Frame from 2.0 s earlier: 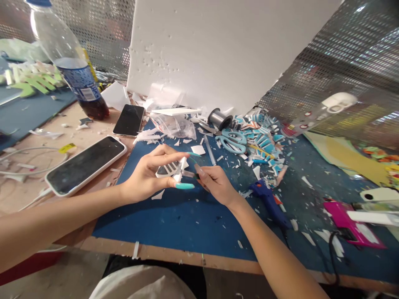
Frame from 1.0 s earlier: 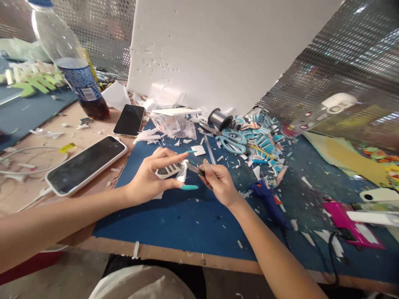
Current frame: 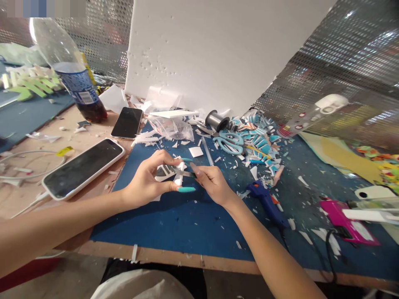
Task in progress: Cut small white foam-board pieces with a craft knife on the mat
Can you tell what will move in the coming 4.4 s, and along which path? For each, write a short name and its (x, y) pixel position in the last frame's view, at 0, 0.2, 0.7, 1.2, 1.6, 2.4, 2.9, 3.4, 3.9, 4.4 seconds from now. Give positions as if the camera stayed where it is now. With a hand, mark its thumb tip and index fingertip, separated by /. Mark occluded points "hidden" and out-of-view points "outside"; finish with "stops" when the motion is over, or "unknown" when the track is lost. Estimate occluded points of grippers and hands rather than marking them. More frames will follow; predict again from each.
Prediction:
green-handled craft knife: (191, 174) (191, 174) (191, 174) (195, 172) (193, 172) (195, 170) (194, 170) (194, 169) (194, 164) (201, 158)
small white foam-board piece: (180, 174) (180, 174) (181, 174) (183, 171) (184, 167) (181, 162) (179, 162) (179, 163) (184, 171) (182, 163)
left hand: (182, 187)/(180, 165) (182, 188)/(182, 166) (183, 188)/(183, 165) (184, 186)/(185, 148) (186, 178)/(183, 172) (181, 174)/(177, 169) (182, 172)/(175, 171) (181, 172)/(173, 172) (184, 185)/(175, 181) (179, 170)/(176, 166)
right hand: (194, 168)/(205, 183) (195, 167)/(204, 184) (195, 167)/(205, 183) (197, 166)/(203, 183) (196, 167)/(205, 180) (197, 164)/(203, 179) (195, 164)/(204, 179) (194, 163)/(203, 179) (198, 160)/(205, 177) (199, 162)/(201, 172)

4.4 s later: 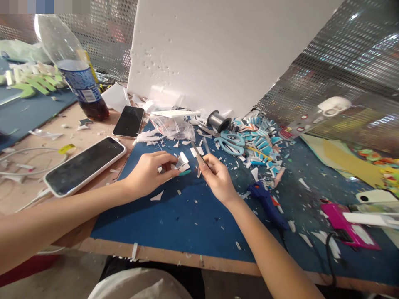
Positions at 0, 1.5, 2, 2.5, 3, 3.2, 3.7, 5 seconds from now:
green-handled craft knife: (202, 158) (194, 169) stops
left hand: (180, 170)/(177, 166) (179, 169)/(174, 168) (181, 171)/(172, 171) (183, 177)/(177, 175) (182, 181)/(179, 178) (182, 181)/(179, 177) (181, 178)/(179, 178) (177, 177)/(180, 174)
right hand: (201, 162)/(202, 172) (196, 166)/(199, 181) (193, 167)/(199, 181) (192, 168)/(197, 181) (193, 170)/(192, 181) (192, 169)/(191, 181) (193, 170)/(194, 184) (195, 170)/(194, 183)

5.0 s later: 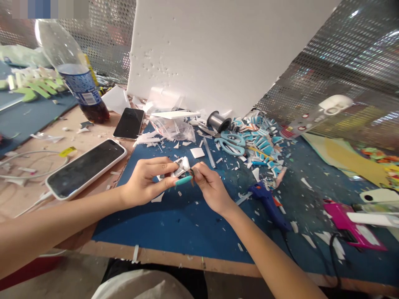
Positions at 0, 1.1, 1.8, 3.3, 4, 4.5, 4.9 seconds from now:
green-handled craft knife: (193, 173) (194, 174) (233, 150) (195, 166) stops
small white foam-board piece: (183, 167) (186, 175) (189, 190) (184, 167) stops
left hand: (178, 179)/(181, 176) (182, 186)/(185, 184) (187, 198)/(190, 194) (176, 173)/(185, 166) (176, 172)/(187, 164) (180, 174)/(188, 170) (178, 171)/(186, 165)
right hand: (195, 171)/(195, 184) (194, 173)/(191, 183) (229, 148)/(220, 162) (198, 165)/(201, 182) stops

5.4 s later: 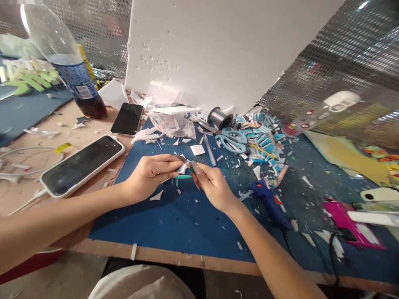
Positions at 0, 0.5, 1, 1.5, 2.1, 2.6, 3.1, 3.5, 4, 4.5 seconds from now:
green-handled craft knife: (191, 168) (192, 168) (191, 172) (191, 172) (188, 176) (192, 177) (191, 183) (193, 178) (216, 155) (211, 153)
small white foam-board piece: (184, 168) (183, 166) (184, 168) (184, 169) (185, 174) (185, 173) (187, 178) (188, 172) (183, 165) (183, 165)
left hand: (181, 172)/(185, 172) (179, 168)/(186, 167) (179, 172)/(188, 172) (182, 171)/(187, 176) (184, 177)/(186, 183) (180, 175)/(187, 178) (183, 182)/(193, 183) (182, 176)/(189, 172) (179, 173)/(184, 162) (179, 170)/(183, 158)
right hand: (194, 168)/(198, 186) (196, 167)/(200, 186) (194, 170)/(199, 189) (194, 171)/(200, 190) (191, 174)/(200, 195) (195, 175)/(202, 194) (191, 180)/(198, 199) (197, 175)/(200, 194) (196, 164)/(217, 168) (205, 154)/(201, 167)

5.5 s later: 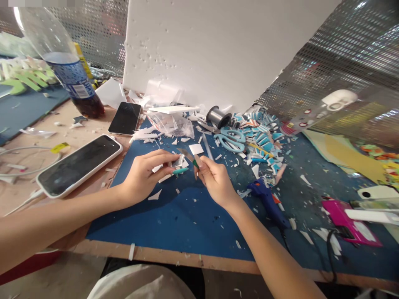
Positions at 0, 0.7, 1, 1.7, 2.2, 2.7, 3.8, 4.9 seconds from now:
green-handled craft knife: (195, 162) (191, 164) (190, 163) (188, 167) (187, 170) (201, 166) (205, 164) (194, 169)
left hand: (174, 166)/(180, 160) (174, 164)/(180, 159) (176, 167)/(181, 162) (179, 171)/(181, 167) (178, 173)/(183, 171) (178, 171)/(184, 163) (174, 168)/(183, 149) (175, 170)/(182, 146)
right hand: (198, 161)/(198, 176) (195, 163)/(196, 179) (194, 163)/(195, 180) (192, 166)/(191, 184) (191, 167)/(191, 186) (205, 161)/(196, 181) (189, 171)/(184, 169) (197, 167)/(201, 180)

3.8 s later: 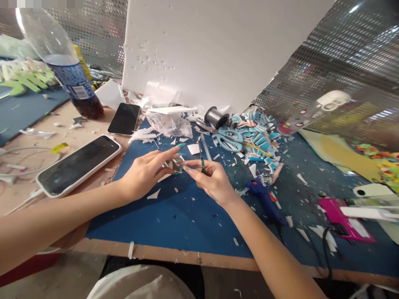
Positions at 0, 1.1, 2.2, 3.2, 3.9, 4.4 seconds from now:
green-handled craft knife: (203, 163) (193, 168) (187, 179) (190, 174) (188, 179) (195, 171)
left hand: (173, 167)/(182, 148) (174, 169)/(180, 145) (176, 172)/(184, 147) (173, 171)/(183, 148) (174, 169)/(184, 148) (177, 175)/(176, 143)
right hand: (187, 170)/(182, 168) (195, 165)/(199, 179) (182, 179)/(194, 191) (186, 172)/(197, 186) (185, 179)/(197, 192) (182, 177)/(189, 174)

